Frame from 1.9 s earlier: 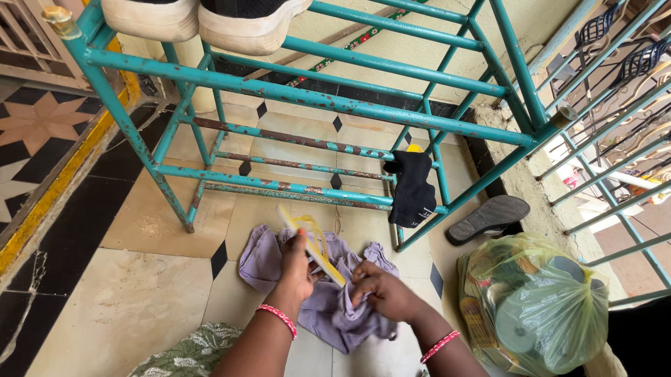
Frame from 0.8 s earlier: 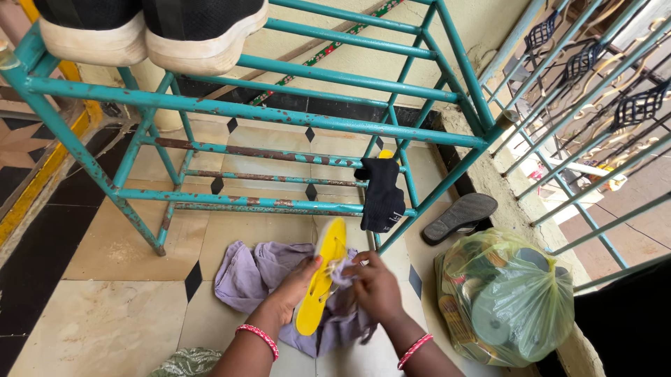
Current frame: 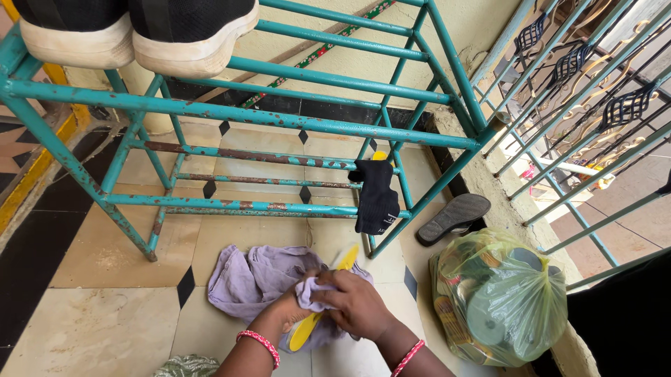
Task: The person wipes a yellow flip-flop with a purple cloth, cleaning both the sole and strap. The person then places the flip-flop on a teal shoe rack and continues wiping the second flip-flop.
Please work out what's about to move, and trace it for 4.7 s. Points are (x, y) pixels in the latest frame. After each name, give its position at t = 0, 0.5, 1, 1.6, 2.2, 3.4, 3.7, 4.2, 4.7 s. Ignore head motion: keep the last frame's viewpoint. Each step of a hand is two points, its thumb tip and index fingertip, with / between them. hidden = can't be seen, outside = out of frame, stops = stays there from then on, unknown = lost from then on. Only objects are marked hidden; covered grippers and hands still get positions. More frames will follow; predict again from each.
yellow flip-flop: (324, 299) (325, 312) (302, 282) (287, 261) (310, 273) (285, 266) (284, 262) (274, 264) (281, 265)
purple cloth: (278, 286) (284, 280) (287, 298) (276, 294) (268, 291) (266, 296) (268, 296) (281, 303) (280, 301)
left hand: (341, 303)/(334, 273) (337, 307)/(341, 294) (296, 265)/(320, 275) (270, 255)/(298, 254) (297, 255)/(321, 257) (279, 251)/(283, 250) (275, 255)/(284, 253) (266, 244)/(275, 244) (272, 250)/(262, 249)
right hand: (343, 304)/(324, 295) (369, 273)/(357, 256) (344, 290)/(335, 281) (298, 312)/(300, 277) (307, 294)/(312, 264) (319, 291)/(300, 275) (306, 308)/(288, 285) (330, 296)/(303, 284) (316, 304)/(294, 285)

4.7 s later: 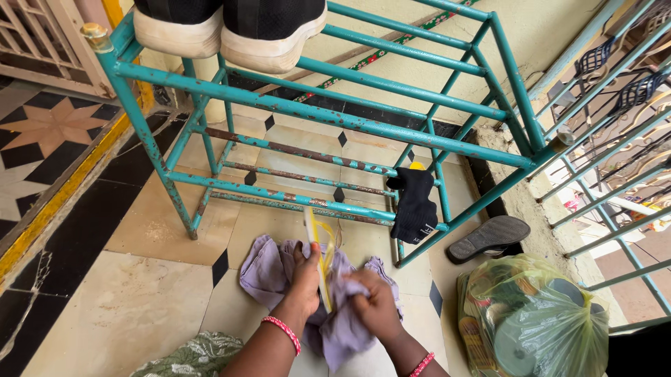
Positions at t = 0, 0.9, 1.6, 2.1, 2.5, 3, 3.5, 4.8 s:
yellow flip-flop: (321, 259) (340, 268) (359, 301) (361, 301) (361, 301) (355, 287) (361, 303) (353, 292)
purple cloth: (320, 293) (309, 281) (323, 277) (326, 275) (326, 276) (326, 279) (329, 277) (317, 278)
left hand: (315, 243)/(303, 241) (332, 254)/(354, 261) (367, 294)/(371, 302) (368, 308)/(368, 290) (371, 302)/(373, 294) (360, 279)/(367, 293) (368, 301)/(368, 295) (361, 273)/(367, 295)
right hand: (354, 302)/(335, 280) (364, 291)/(356, 276) (405, 278)/(408, 267) (417, 269)/(413, 259) (421, 279)/(414, 260) (376, 302)/(367, 288) (420, 269)/(427, 261) (383, 282)/(377, 270)

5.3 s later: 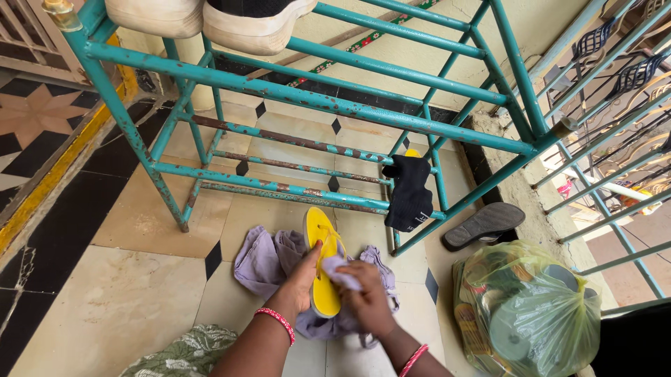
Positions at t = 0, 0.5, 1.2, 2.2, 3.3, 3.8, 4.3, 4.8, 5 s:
yellow flip-flop: (322, 261) (310, 250) (316, 253) (323, 259) (346, 288) (346, 298) (347, 297) (328, 270) (304, 259)
purple cloth: (299, 278) (311, 284) (300, 279) (299, 275) (307, 270) (311, 270) (308, 270) (300, 270) (318, 287)
left hand: (318, 240)/(340, 252) (302, 234)/(316, 240) (310, 242)/(317, 242) (324, 251)/(331, 248) (358, 292)/(358, 293) (354, 303)/(354, 278) (359, 289)/(363, 294) (325, 246)/(342, 259) (290, 238)/(311, 244)
right hand: (354, 286)/(348, 268) (338, 291)/(326, 266) (329, 301)/(317, 269) (348, 283)/(340, 260) (379, 271)/(378, 250) (377, 281)/(371, 267) (383, 264)/(377, 254) (355, 288)/(342, 266) (359, 280)/(343, 275)

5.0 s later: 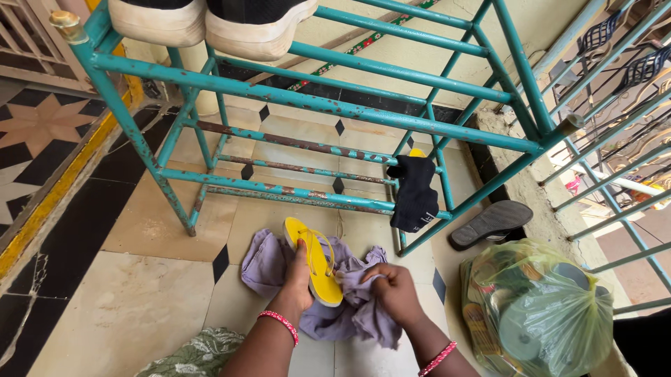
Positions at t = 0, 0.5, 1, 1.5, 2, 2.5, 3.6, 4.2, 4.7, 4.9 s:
yellow flip-flop: (313, 262) (322, 260) (303, 248) (332, 260) (339, 266) (332, 271) (313, 249) (321, 260) (329, 260) (325, 264)
purple cloth: (327, 290) (306, 281) (317, 288) (308, 274) (310, 279) (314, 279) (343, 294) stops
left hand: (300, 241)/(320, 247) (307, 247)/(339, 255) (287, 237)/(310, 236) (331, 241)/(332, 247) (331, 245)/(340, 249) (336, 257)/(333, 260) (329, 236)/(332, 236) (327, 245)/(333, 245) (335, 251)/(336, 256) (329, 250)/(330, 255)
right hand: (368, 283)/(353, 278) (320, 312)/(332, 274) (338, 317)/(322, 297) (344, 294)/(332, 276) (346, 297)/(340, 285) (362, 283)/(358, 271) (414, 340)/(412, 323) (419, 329)/(414, 314) (358, 344)/(342, 340) (375, 280)/(376, 271)

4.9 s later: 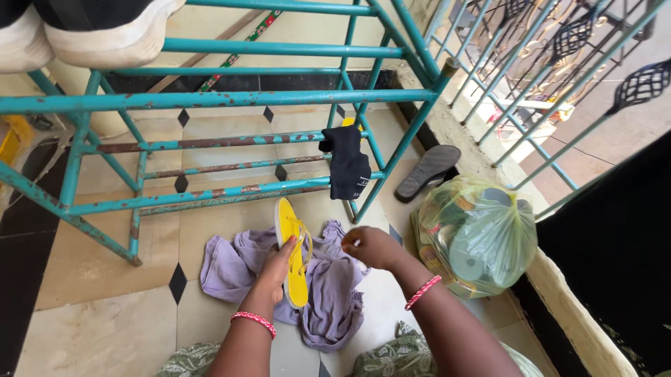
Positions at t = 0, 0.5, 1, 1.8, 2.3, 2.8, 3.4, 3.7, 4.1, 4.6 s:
yellow flip-flop: (294, 252) (289, 250) (315, 259) (320, 271) (330, 282) (329, 270) (323, 260) (332, 275) (312, 293) (315, 259)
purple cloth: (299, 281) (299, 281) (287, 272) (279, 263) (270, 262) (274, 260) (276, 266) (275, 265) (264, 270) (286, 272)
left hand: (294, 238)/(297, 242) (289, 235)/(293, 237) (320, 247)/(321, 252) (335, 268)/(330, 257) (344, 267)/(348, 273) (336, 254)/(344, 266) (325, 244)/(339, 260) (338, 258)/(343, 272) (326, 269)/(335, 281) (294, 233)/(330, 245)
right hand: (341, 254)/(342, 245) (365, 328)/(368, 303) (381, 234)/(385, 228) (329, 280)/(322, 258) (355, 251)/(343, 245) (359, 237)/(356, 225) (353, 241)/(353, 230) (370, 231)/(371, 221) (348, 243)/(345, 234) (342, 269)/(337, 258)

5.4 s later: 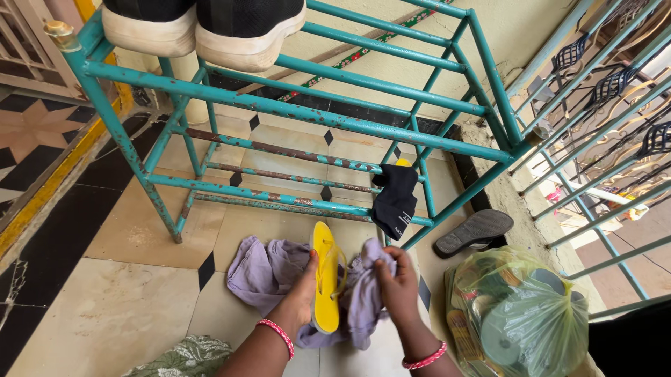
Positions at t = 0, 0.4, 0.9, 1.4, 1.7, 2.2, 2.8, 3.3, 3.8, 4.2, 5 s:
yellow flip-flop: (326, 276) (294, 253) (304, 260) (324, 271) (301, 263) (332, 270) (325, 266) (322, 277) (321, 268) (330, 273) (343, 301)
purple cloth: (304, 286) (302, 294) (298, 291) (290, 284) (310, 293) (300, 282) (303, 289) (288, 283) (299, 292) (293, 284) (299, 282)
left hand: (313, 252)/(340, 264) (282, 245)/(302, 245) (300, 243)/(296, 249) (322, 254)/(307, 253) (285, 239)/(309, 250) (313, 241)/(348, 261) (311, 247)/(319, 247) (330, 257)/(326, 256) (324, 251)/(329, 258) (334, 261)/(333, 259) (351, 281)/(354, 290)
right hand: (378, 260)/(381, 250) (326, 306)/(310, 289) (351, 281)/(341, 274) (333, 299)/(332, 287) (334, 318)/(324, 305) (360, 270)/(359, 260) (336, 294)/(329, 287) (346, 274)/(348, 260) (336, 311)/(330, 295) (340, 292)/(342, 278) (379, 280)/(374, 262)

